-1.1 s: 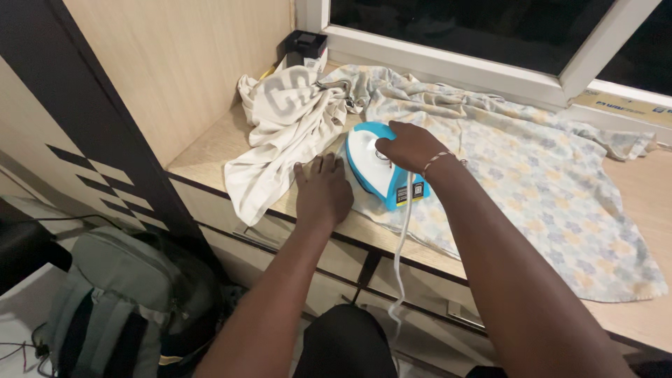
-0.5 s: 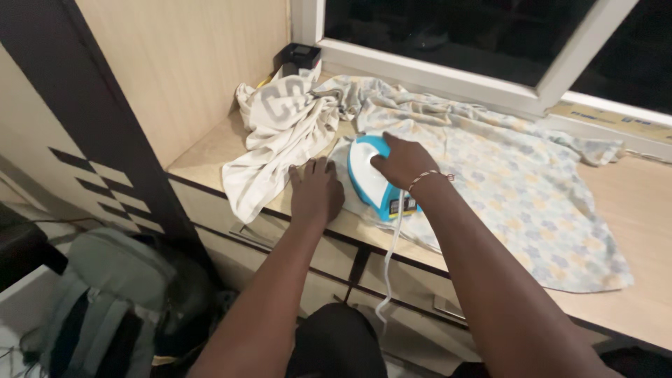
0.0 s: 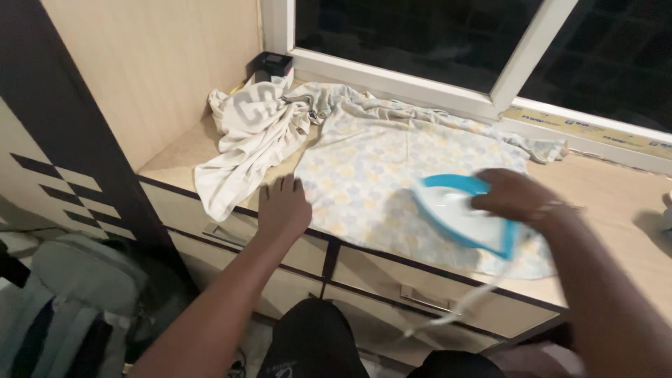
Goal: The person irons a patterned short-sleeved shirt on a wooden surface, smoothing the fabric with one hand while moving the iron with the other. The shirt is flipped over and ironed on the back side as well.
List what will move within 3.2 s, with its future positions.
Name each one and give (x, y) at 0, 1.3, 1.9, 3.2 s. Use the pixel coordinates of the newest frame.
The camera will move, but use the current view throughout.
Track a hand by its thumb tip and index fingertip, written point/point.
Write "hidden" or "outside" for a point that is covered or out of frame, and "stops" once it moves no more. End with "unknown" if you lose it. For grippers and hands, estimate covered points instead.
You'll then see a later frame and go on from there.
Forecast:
blue and white iron: (467, 214) (667, 221) (669, 226) (669, 226)
floral patterned shirt: (410, 178) (456, 235) (451, 225) (373, 207)
left hand: (301, 200)/(296, 181) (434, 253)/(414, 256) (395, 230)/(383, 206) (255, 104)/(239, 99)
right hand: (472, 206)/(479, 185) (615, 246)/(646, 240) (663, 262)/outside (503, 156)/(494, 145)

